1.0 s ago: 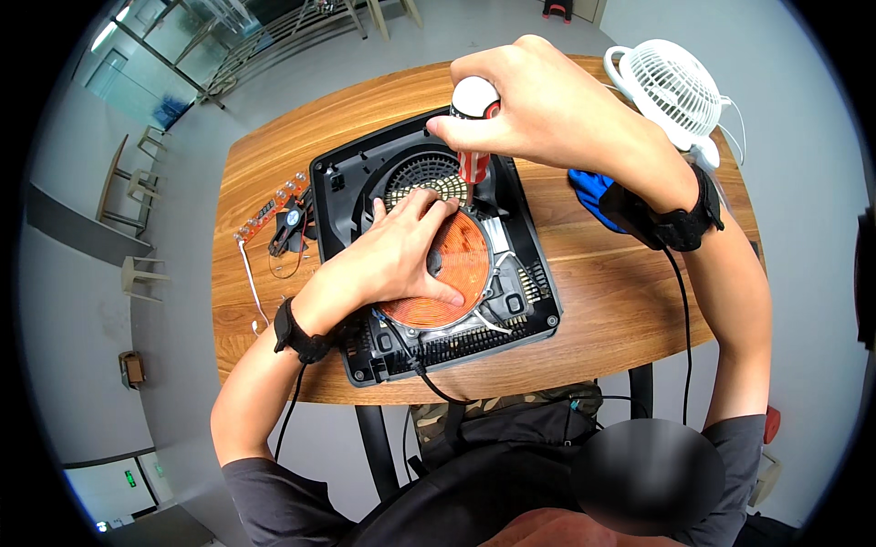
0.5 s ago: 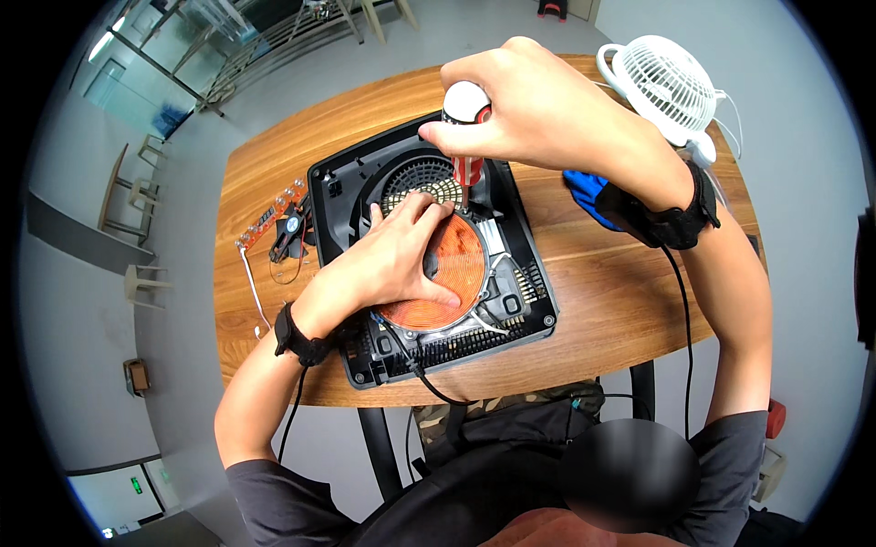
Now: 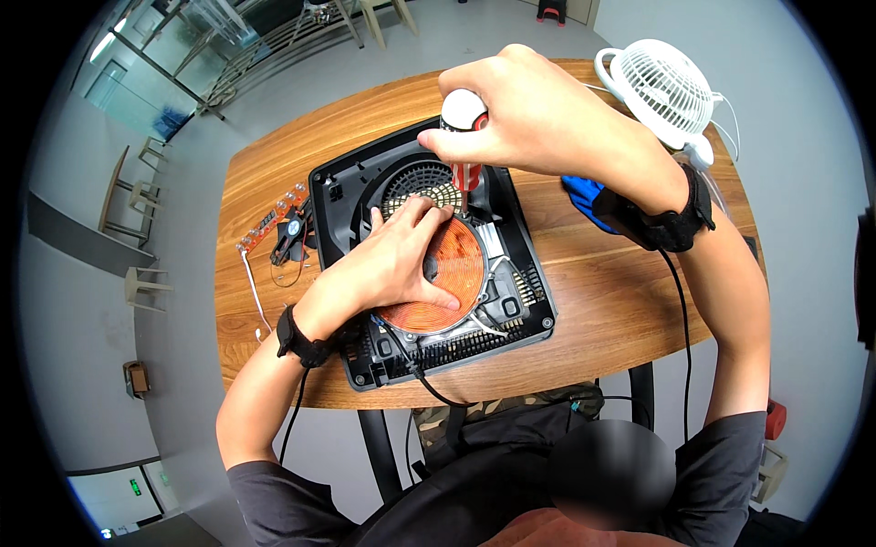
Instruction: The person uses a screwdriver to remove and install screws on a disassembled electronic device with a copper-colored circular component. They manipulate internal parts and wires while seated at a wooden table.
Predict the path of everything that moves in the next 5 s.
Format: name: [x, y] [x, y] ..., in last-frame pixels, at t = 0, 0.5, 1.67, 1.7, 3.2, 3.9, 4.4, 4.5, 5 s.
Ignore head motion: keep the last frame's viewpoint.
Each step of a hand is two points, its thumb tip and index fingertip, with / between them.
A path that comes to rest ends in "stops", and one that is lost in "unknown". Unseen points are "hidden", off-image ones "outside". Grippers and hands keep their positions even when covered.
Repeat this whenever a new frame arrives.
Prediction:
red and white screwdriver: [464, 146] [459, 147] [446, 147] [445, 147] [476, 153] [474, 164] [470, 167] [470, 169] [445, 167]
left hand: [452, 309]/[448, 211] [452, 310]/[448, 210] [448, 304]/[447, 208] [448, 304]/[447, 209] [447, 291]/[444, 200] stops
right hand: [434, 137]/[460, 105] [431, 135]/[454, 111] [401, 139]/[445, 113] [400, 137]/[440, 107] [460, 138]/[492, 120] [467, 131]/[475, 128] [462, 140]/[467, 136] [461, 150]/[470, 146] [396, 146]/[419, 125]

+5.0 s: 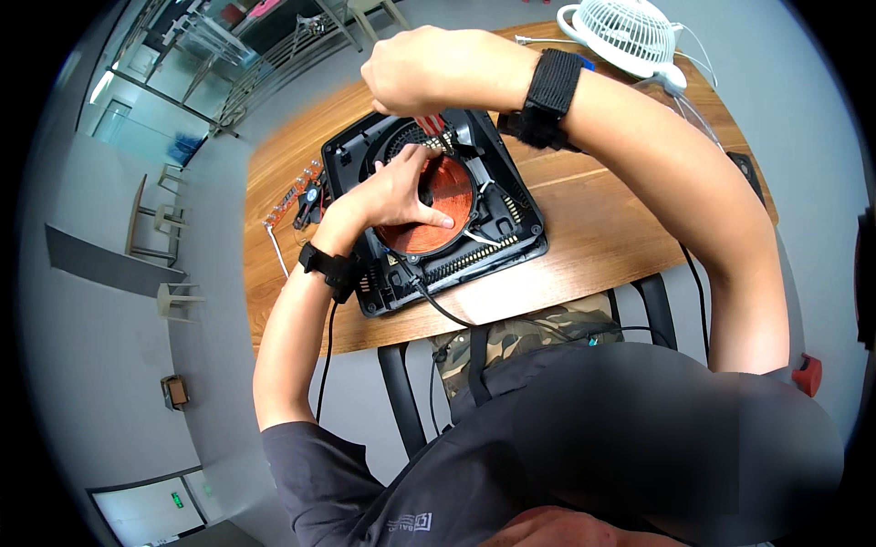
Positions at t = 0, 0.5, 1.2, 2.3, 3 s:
red and white screwdriver: [423, 109] [428, 94] stops
right hand: [380, 98]/[398, 82] [399, 87]/[415, 71] [413, 83]/[421, 67] [411, 97]/[437, 82] [416, 80]/[415, 69]

